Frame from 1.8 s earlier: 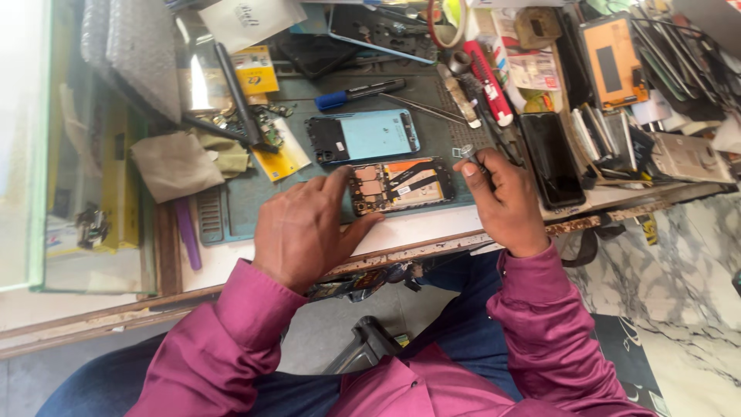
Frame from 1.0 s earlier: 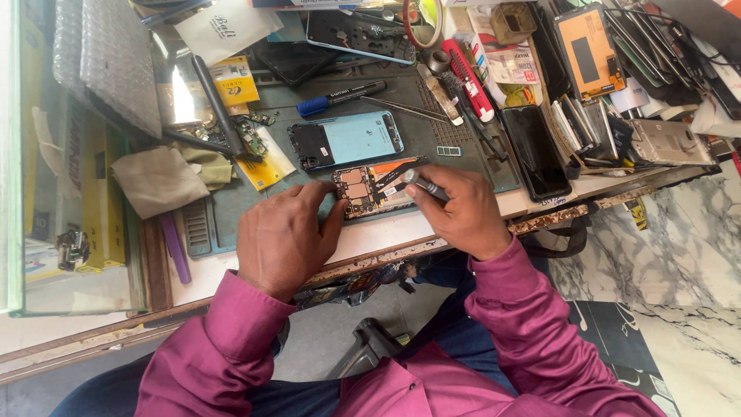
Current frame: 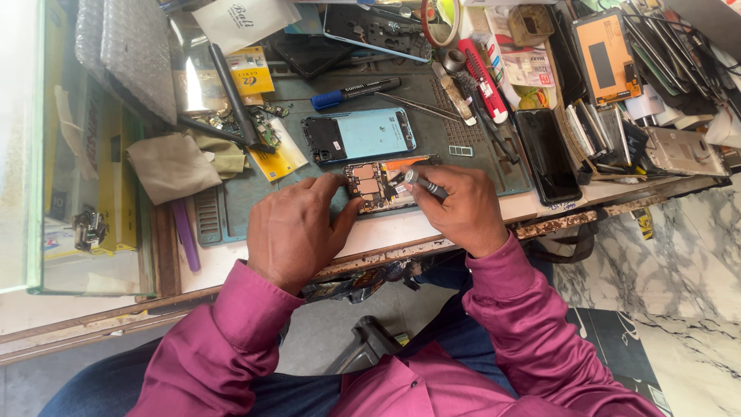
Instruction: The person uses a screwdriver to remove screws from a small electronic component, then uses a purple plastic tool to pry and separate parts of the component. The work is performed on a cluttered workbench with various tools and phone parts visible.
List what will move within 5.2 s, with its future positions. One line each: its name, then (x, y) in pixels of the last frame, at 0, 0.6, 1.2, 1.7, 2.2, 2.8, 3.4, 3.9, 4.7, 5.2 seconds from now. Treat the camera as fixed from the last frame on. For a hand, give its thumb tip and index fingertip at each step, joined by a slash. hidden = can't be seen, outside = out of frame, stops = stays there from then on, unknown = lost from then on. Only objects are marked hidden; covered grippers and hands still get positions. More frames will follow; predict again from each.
silver precision screwdriver: (425, 183) (402, 222) (412, 232) (400, 222) (378, 215) (382, 214) (348, 226) (254, 288) (243, 306) (237, 296)
phone circuit board: (366, 186) (366, 186) (366, 186) (361, 203) (349, 200) (351, 199) (333, 205) (291, 232) (283, 240) (282, 238)
left hand: (359, 203)/(340, 187) (342, 250)/(315, 230) (359, 263)/(339, 237) (349, 223)/(335, 219) (323, 215)/(315, 207) (326, 211)/(318, 200) (283, 226)/(274, 202) (169, 289)/(169, 263) (150, 313)/(147, 286) (150, 307)/(144, 281)
right hand: (409, 184)/(412, 169) (394, 220)/(389, 203) (402, 232)/(403, 217) (389, 220)/(388, 206) (367, 214)/(366, 200) (371, 213)/(371, 200) (334, 224)/(335, 212) (239, 288)/(240, 274) (228, 304)/(234, 291) (220, 297)/(224, 280)

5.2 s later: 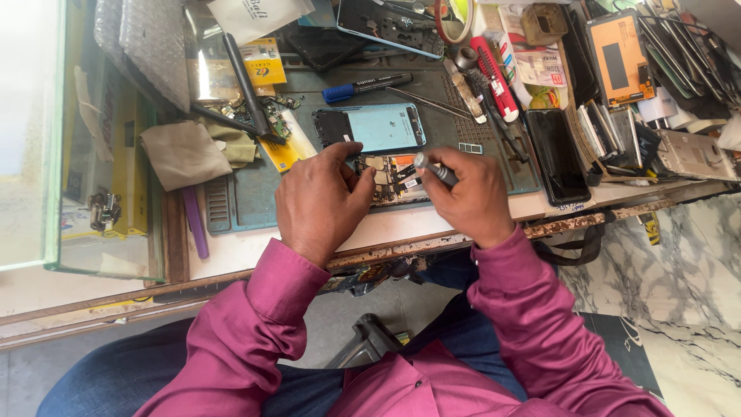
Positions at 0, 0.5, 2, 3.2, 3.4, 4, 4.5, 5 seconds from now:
silver precision screwdriver: (437, 169) (357, 123) (393, 87) hidden hidden hidden hidden (391, 52)
phone circuit board: (376, 177) (338, 152) (312, 153) hidden hidden hidden hidden (366, 132)
metal tweezers: (430, 103) (430, 103) (430, 103) hidden hidden hidden hidden (379, 50)
left hand: (370, 170)/(358, 151) (338, 154)/(323, 135) (310, 150)/(298, 134) (356, 132)/(339, 114) (361, 139)/(344, 130) unknown
right hand: (421, 169)/(422, 156) (345, 134)/(349, 122) (376, 100)/(381, 80) unknown

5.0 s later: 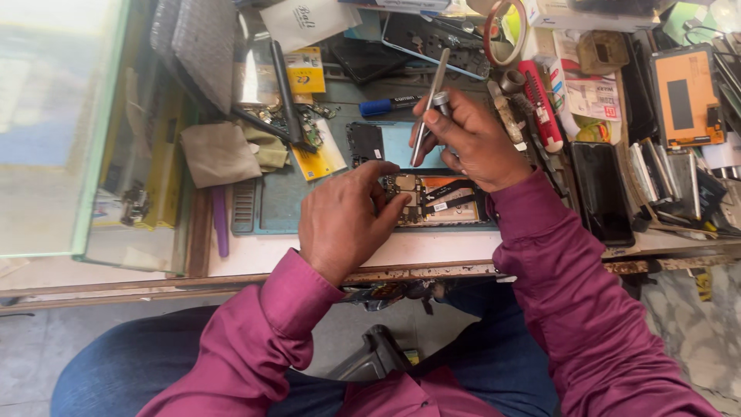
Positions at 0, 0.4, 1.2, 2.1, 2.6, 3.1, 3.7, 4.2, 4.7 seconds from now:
silver precision screwdriver: (442, 105) (441, 109) (437, 112) (513, 83) (502, 141) (475, 218) (441, 291) (428, 282) hidden
phone circuit board: (403, 195) (409, 194) (408, 193) (392, 186) (346, 208) (352, 298) (370, 286) (370, 269) (403, 243)
metal tweezers: (430, 107) (427, 111) (424, 112) (504, 81) (477, 127) (475, 156) (475, 156) (475, 156) hidden
left hand: (404, 198)/(391, 174) (407, 196)/(396, 173) (410, 195)/(399, 172) (388, 183)/(380, 163) (338, 207)/(330, 181) (338, 287)/(344, 253) (335, 315)/(341, 284) (329, 278)/(342, 279) (351, 273)/(358, 261)
right hand: (433, 113)/(422, 115) (431, 118)/(420, 118) (419, 124)/(414, 120) (490, 82)/(483, 75) (474, 152)/(496, 143) (440, 229)/(439, 225) (403, 288)/(398, 286) (397, 283)/(390, 276) (398, 239)/(396, 233)

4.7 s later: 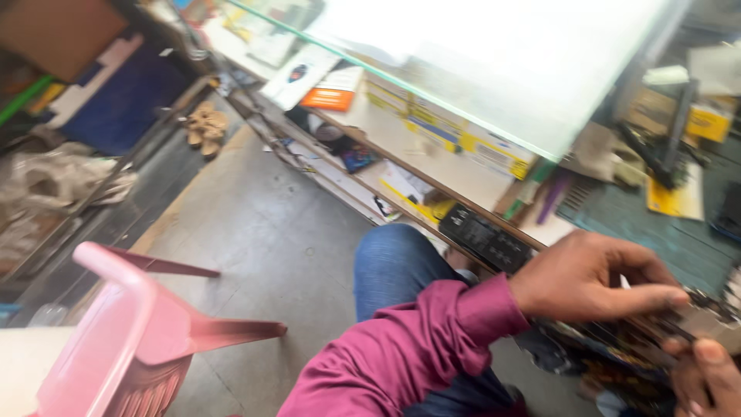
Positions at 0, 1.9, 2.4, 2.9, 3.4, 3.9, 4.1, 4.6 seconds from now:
phone circuit board: (709, 321) hidden hidden hidden (692, 329) (682, 346) (658, 344) (682, 353)
left hand: (671, 302)/(665, 301) (651, 304)/(645, 293) (642, 314)/(647, 292) (655, 332)/(670, 316) (651, 341)/(667, 311) (652, 340)/(685, 311) (633, 337)/(683, 320) (653, 340)/(712, 326)
right hand: (681, 318)/(678, 312) (654, 334)/(661, 322) unknown

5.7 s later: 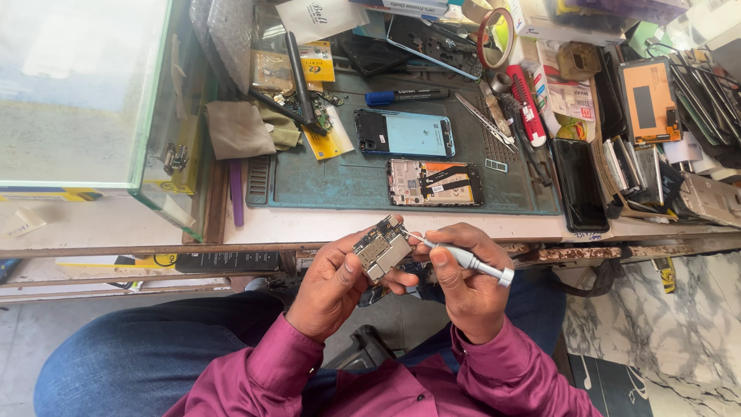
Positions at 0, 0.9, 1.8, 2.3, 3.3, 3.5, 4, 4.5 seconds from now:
silver precision screwdriver: (461, 257) (459, 264) (455, 264) (454, 264) (459, 279) (453, 284) (454, 283) (447, 284)
phone circuit board: (382, 248) (384, 253) (387, 255) (387, 259) stops
left hand: (351, 254)/(397, 221) (354, 261)/(401, 243) (359, 269)/(397, 222) (361, 275)/(394, 219) (366, 278)/(405, 231) (365, 278)/(404, 233) (366, 278)/(405, 241) (364, 278)/(398, 234)
right hand: (438, 251)/(434, 236) (432, 259)/(426, 245) (429, 266)/(426, 241) (427, 264)/(424, 239) (431, 277)/(431, 255) (422, 279)/(425, 260) stops

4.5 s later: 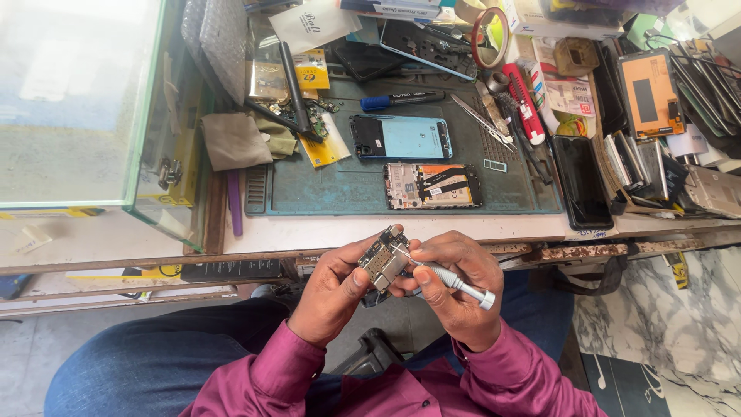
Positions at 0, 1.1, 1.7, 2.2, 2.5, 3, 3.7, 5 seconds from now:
silver precision screwdriver: (447, 278) (448, 295) (452, 295) (440, 305) (441, 299) (442, 294) (444, 288) (440, 301)
right hand: (419, 272)/(418, 257) (415, 283)/(415, 273) (419, 283)/(421, 269) (407, 295)/(410, 277) (406, 293)/(409, 273) (410, 287)/(411, 270) (410, 283)/(412, 266) (410, 289)/(411, 270)

